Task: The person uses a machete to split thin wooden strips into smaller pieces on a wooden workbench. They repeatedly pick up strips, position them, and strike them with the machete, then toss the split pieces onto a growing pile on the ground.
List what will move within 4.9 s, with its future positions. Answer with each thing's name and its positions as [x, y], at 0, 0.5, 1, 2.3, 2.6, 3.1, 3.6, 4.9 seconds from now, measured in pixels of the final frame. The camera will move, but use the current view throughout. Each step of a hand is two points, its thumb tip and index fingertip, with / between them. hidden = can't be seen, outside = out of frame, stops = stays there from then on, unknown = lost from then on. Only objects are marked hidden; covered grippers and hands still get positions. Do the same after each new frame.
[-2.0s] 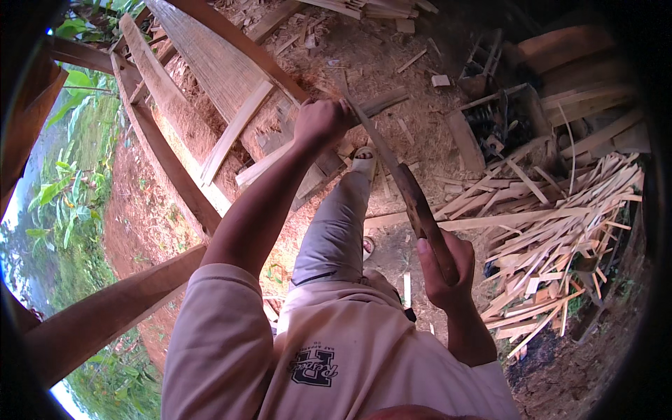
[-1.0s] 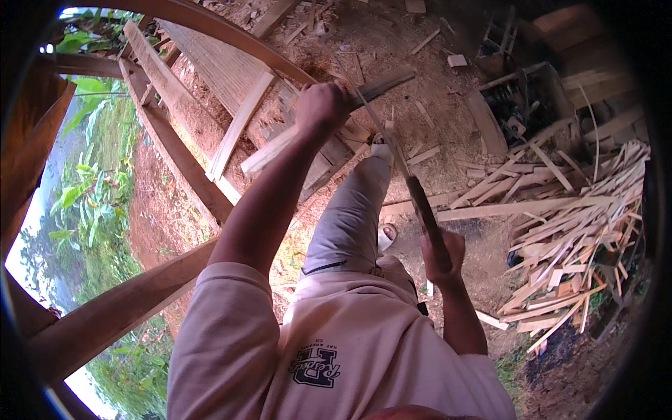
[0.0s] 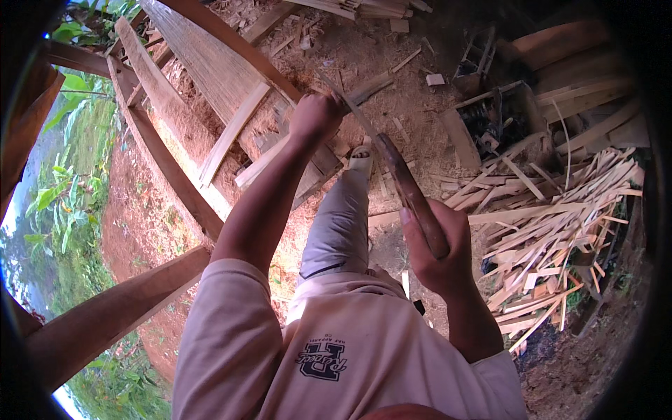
hand saw with wooden handle: [383, 147] [396, 157] [448, 183] [571, 347] [576, 325] [538, 290] [459, 335] [521, 281]
short wooden strip: [315, 128] [316, 120] [364, 111] [475, 235] [472, 224] [457, 194] [432, 82] [448, 196]
left hand: [337, 99]/[330, 109] [330, 93]/[322, 103] [392, 104]/[375, 94] [519, 245]/[517, 230] [515, 239]/[516, 225] [491, 204]/[488, 194] [444, 99]/[433, 90] [476, 207]/[472, 199]
right hand: [409, 213]/[416, 227] [423, 218]/[427, 227] [450, 288]/[455, 294] [512, 355]/[507, 356] [519, 333]/[512, 334] [488, 322]/[483, 325] [436, 379]/[437, 384] [486, 300]/[480, 303]

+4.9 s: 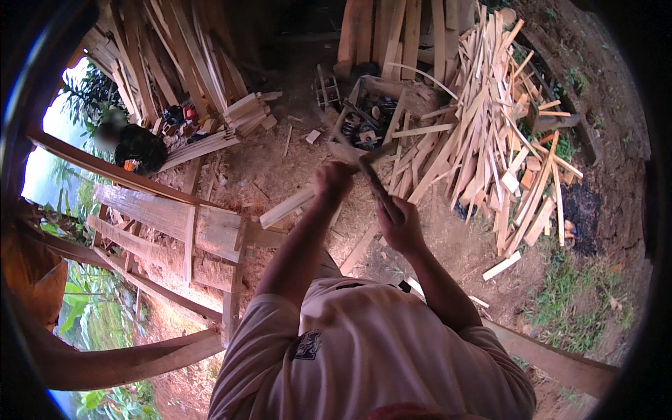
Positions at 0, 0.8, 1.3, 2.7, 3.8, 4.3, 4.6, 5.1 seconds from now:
hand saw with wooden handle: [365, 168] [413, 256] [277, 231] [218, 238] stops
short wooden strip: [323, 188] [238, 171] [227, 271] [288, 232] [302, 256] [314, 241] [293, 244] [216, 251]
small wooden offcut: hidden hidden hidden hidden [377, 213] [355, 243] [320, 246] hidden
left hand: [346, 176]/[344, 175] [246, 157]/[237, 172] [236, 259]/[232, 274] [295, 237]/[291, 242] [327, 244]/[321, 241] [327, 242]/[321, 252] [304, 253]/[305, 247] [225, 251]/[219, 255]
right hand: [379, 208]/[384, 216] [437, 288]/[447, 291] [321, 174]/[329, 180] [308, 216]/[296, 196] [375, 217]/[380, 224] [365, 246]/[358, 235] [332, 248]/[322, 233] [376, 243]/[370, 217]

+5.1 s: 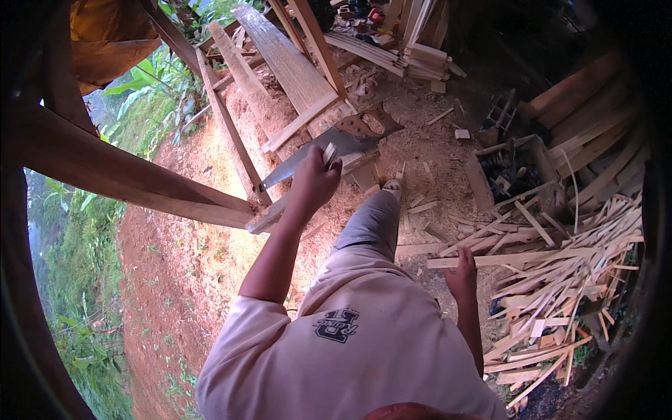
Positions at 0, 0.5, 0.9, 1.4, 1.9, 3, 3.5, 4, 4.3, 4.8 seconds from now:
short wooden strip: [330, 155] [325, 98] hidden hidden hidden hidden hidden hidden hidden hidden
long tapered wooden plank: [514, 258] [514, 258] [514, 258] [514, 258] [514, 258] [514, 258] [514, 258] [495, 267] [511, 266] [534, 237]
left hand: [338, 164]/[328, 160] [320, 107]/[322, 94] [304, 111]/[312, 96] [326, 81]/[321, 72] [403, 221]/[407, 214] [416, 221]/[417, 209] [409, 249]/[410, 231] [423, 260]/[422, 245] [420, 248]/[418, 236] [429, 196]/[427, 201]
right hand: [442, 271]/[459, 249] [428, 333]/[432, 332] [416, 327]/[423, 328] [404, 332]/[407, 334] [372, 370]/[367, 371] [445, 323]/[443, 332] [478, 263]/[477, 275] [474, 268]/[470, 274] [481, 270]/[478, 269] [517, 238]/[513, 235]

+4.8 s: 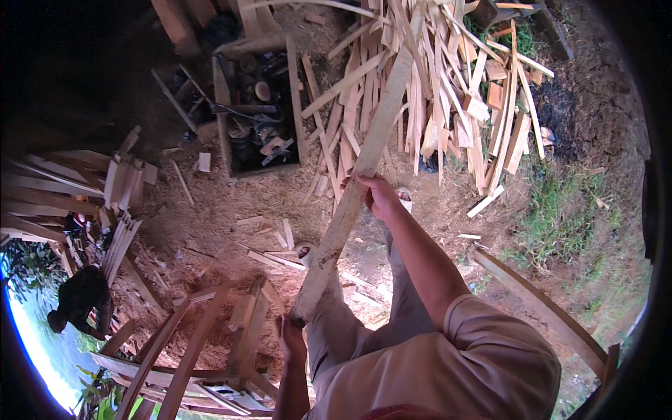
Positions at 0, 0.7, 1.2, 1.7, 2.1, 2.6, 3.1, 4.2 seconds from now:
long tapered wooden plank: [370, 157] [417, 208] [463, 250] [457, 255] [456, 235] [434, 217] [409, 207] [447, 209]
left hand: [284, 317]/[288, 309] [196, 322]/[200, 311] [177, 340]/[162, 324] [169, 316]/[173, 297] [174, 289]/[180, 272] [182, 283]/[190, 271] [190, 288]/[199, 279] unknown
right hand: [359, 175]/[352, 174] [403, 218]/[379, 205] [485, 254]/[465, 218] [481, 295]/[455, 235] [464, 296]/[437, 244] [423, 259]/[400, 236] [371, 256]/[365, 227] [435, 222]/[431, 210]

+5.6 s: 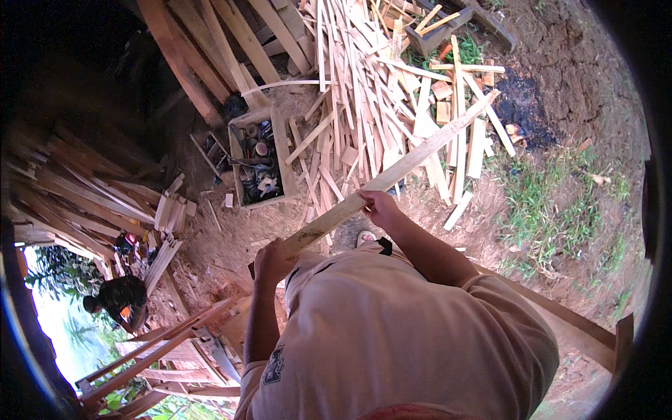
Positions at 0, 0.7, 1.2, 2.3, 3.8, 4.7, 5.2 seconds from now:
long tapered wooden plank: [383, 182] [351, 180] [344, 176] [347, 177] [346, 179] [340, 178] [340, 179]
left hand: [299, 256]/[283, 247] [268, 249]/[259, 241] [265, 240]/[257, 229] [273, 251]/[261, 241] [272, 252]/[265, 247] [270, 245]/[261, 238] [272, 247]/[263, 241]
right hand: [362, 191]/[360, 189] [403, 251]/[409, 251] [388, 296]/[395, 293] [384, 283]/[388, 285] [393, 262]/[397, 270] [371, 296]/[372, 305] [372, 294]/[373, 302]

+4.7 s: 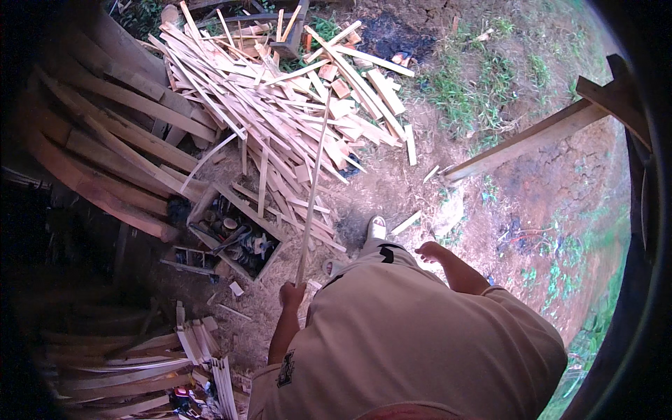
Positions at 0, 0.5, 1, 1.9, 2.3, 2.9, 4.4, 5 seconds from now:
left hand: [307, 285]/[294, 287] [310, 284]/[298, 288] [311, 284]/[297, 286] [309, 289]/[299, 293] [308, 289]/[299, 294] [305, 286]/[297, 290] [293, 282]/[288, 283] [293, 285]/[289, 286]
right hand: [413, 250]/[419, 256] [412, 248]/[418, 254] [413, 246]/[417, 250] [418, 205]/[410, 202] [427, 206]/[423, 209] [413, 202]/[413, 204] [416, 233]/[420, 238] [413, 223]/[418, 228]

